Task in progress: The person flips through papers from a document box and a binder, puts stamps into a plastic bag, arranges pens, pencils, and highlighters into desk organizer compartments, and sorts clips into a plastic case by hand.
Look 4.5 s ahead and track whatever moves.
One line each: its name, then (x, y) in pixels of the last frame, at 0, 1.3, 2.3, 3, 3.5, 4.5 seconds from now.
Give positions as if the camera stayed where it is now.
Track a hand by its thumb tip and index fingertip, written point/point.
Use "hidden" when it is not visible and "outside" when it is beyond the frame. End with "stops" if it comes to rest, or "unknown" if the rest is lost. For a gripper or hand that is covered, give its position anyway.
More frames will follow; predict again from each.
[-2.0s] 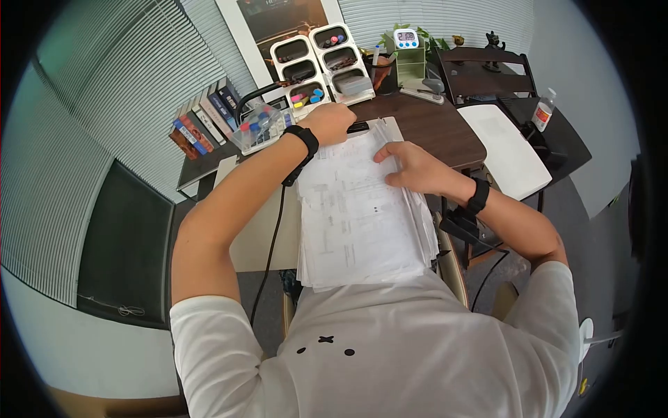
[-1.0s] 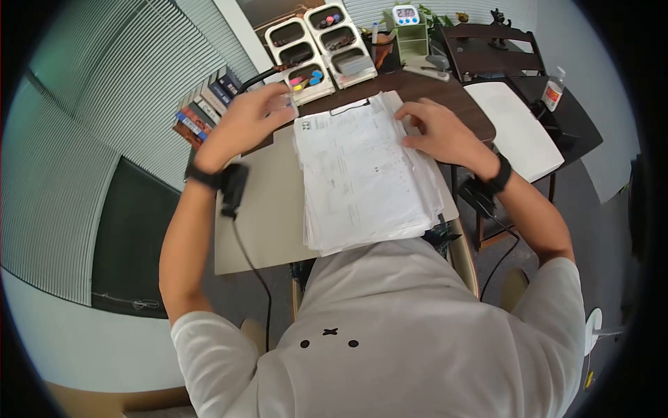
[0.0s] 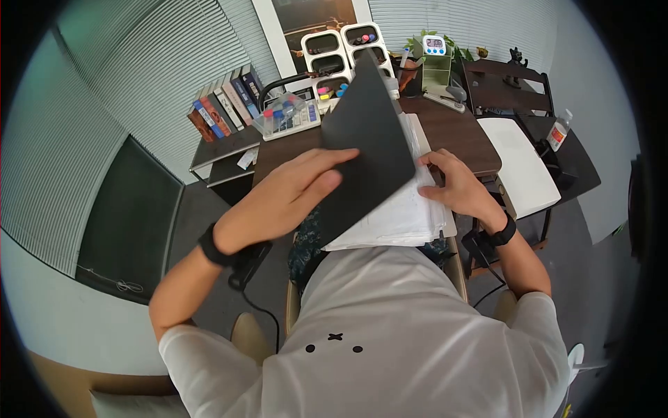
stack of white printed papers: (395, 204) (508, 233) (535, 212) hidden hidden hidden
dark gray clipboard folder: (365, 152) (446, 187) (520, 164) (522, 157) stops
left hand: (340, 174)/(352, 152) (395, 157)/(399, 138) (386, 182)/(392, 160) (328, 107)/(315, 115) (359, 122)/(352, 123) (356, 122)/(356, 121)
right hand: (427, 192)/(422, 165) (485, 156)/(480, 152) (539, 159)/(541, 150) (392, 85)/(389, 75) (362, 109)/(363, 104) (382, 94)/(369, 75)

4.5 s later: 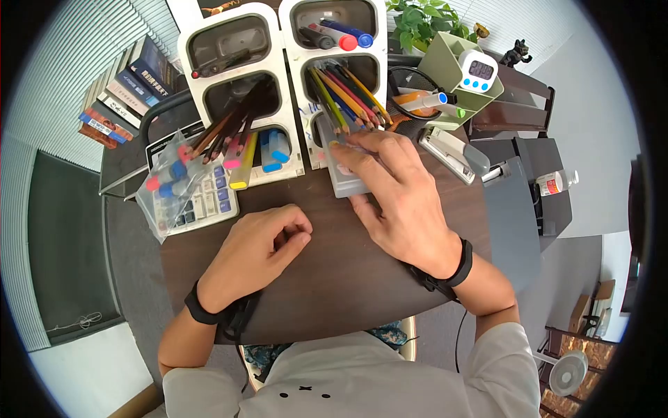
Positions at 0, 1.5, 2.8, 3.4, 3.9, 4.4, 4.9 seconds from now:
translucent plastic case with stickers: (343, 157) (365, 275) (334, 245) (328, 256) (326, 261) (317, 276) (303, 284)
left hand: (305, 238)/(304, 232) (314, 274)/(318, 214) (309, 280)/(314, 241) (312, 292)/(306, 253) (313, 301)/(304, 264) (313, 310)/(304, 271) (283, 312)/(261, 281)
right hand: (361, 193)/(343, 153) (413, 309)/(410, 320) (360, 282)/(369, 250) (359, 292)/(366, 258) (354, 295)/(363, 256) (338, 311)/(340, 275) (335, 323)/(334, 290)

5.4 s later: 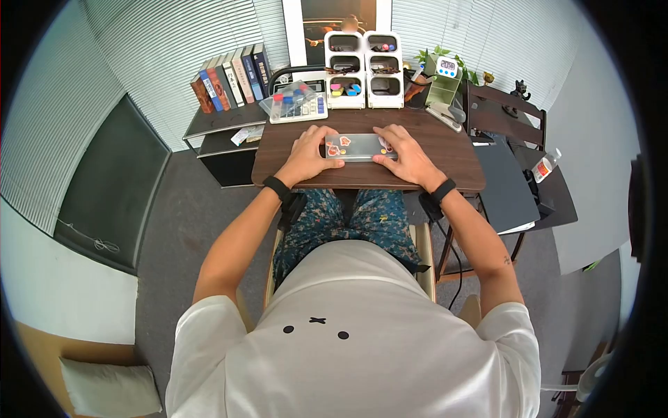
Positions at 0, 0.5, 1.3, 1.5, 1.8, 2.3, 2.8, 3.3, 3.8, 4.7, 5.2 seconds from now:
translucent plastic case with stickers: (359, 147) (361, 144) (366, 129) (367, 127) (367, 120) (369, 117) (373, 115) (356, 106) (325, 147) (308, 154) (311, 156)
bunch of small metal clips: hidden hidden hidden hidden (354, 136) (363, 134) (357, 136) (308, 135) stops
left hand: (341, 164)/(335, 136) (344, 161)/(337, 127) (335, 139)/(323, 128) (334, 137)/(323, 123) (335, 148)/(329, 123) (335, 151)/(330, 122) (331, 138)/(325, 114) (307, 107)/(319, 109) (304, 125)/(290, 124) (287, 132)/(294, 127) (285, 131)/(297, 128)
right hand: (375, 158)/(377, 133) (376, 159)/(381, 130) (386, 147)/(388, 131) (387, 142)/(386, 133) (389, 125)/(386, 119) (390, 117)/(390, 113) (400, 116)/(396, 107) (380, 127)/(378, 106) (336, 180)/(332, 157) (373, 142)/(372, 136) (345, 131)/(344, 130)

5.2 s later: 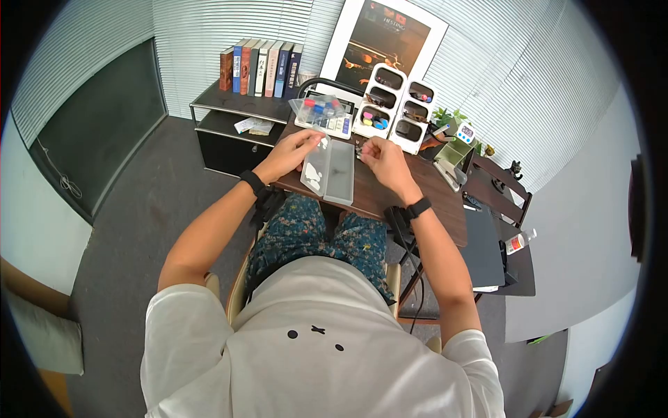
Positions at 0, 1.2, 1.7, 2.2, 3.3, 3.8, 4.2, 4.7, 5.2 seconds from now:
small silver binder clip: (360, 153) (341, 171) (341, 171) (341, 171) (341, 171) (341, 171) hidden hidden hidden
left hand: (317, 138)/(326, 139) (317, 158)/(315, 146) stops
right hand: (368, 159)/(367, 158) (358, 154)/(357, 149) (376, 161)/(373, 161) (364, 162)/(363, 157) (373, 158)/(374, 159) (366, 165)/(363, 157) (369, 167)/(368, 162) (385, 167)/(383, 166) (361, 157)/(361, 155)

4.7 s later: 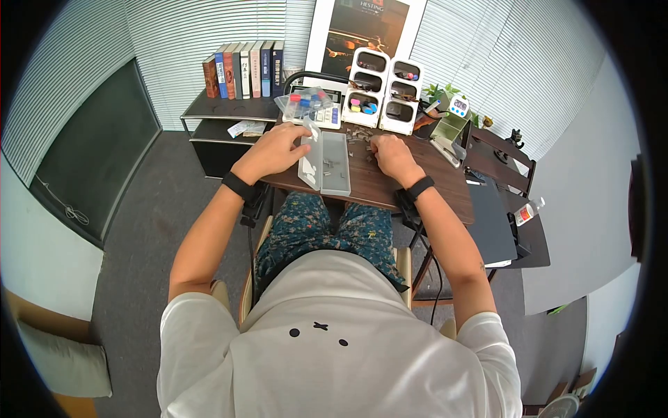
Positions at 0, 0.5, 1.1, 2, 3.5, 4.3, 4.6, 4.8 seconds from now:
right hand: (379, 151)/(377, 151) (352, 145)/(351, 143) (354, 150)/(353, 148) (353, 145)/(354, 143) (372, 146)/(369, 146) (377, 150)/(374, 149) (378, 143)/(376, 144) (362, 138)/(360, 136)

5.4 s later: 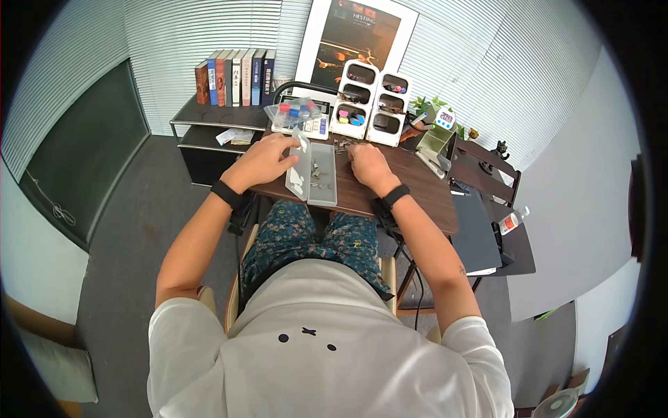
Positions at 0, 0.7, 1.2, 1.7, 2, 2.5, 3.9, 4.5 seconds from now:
right hand: (356, 158)/(354, 160) (362, 157)/(361, 152) (356, 159)/(354, 158) (357, 155)/(355, 151) (362, 155)/(363, 152) (353, 150)/(352, 149) (355, 161)/(355, 153) (350, 152)/(346, 147)

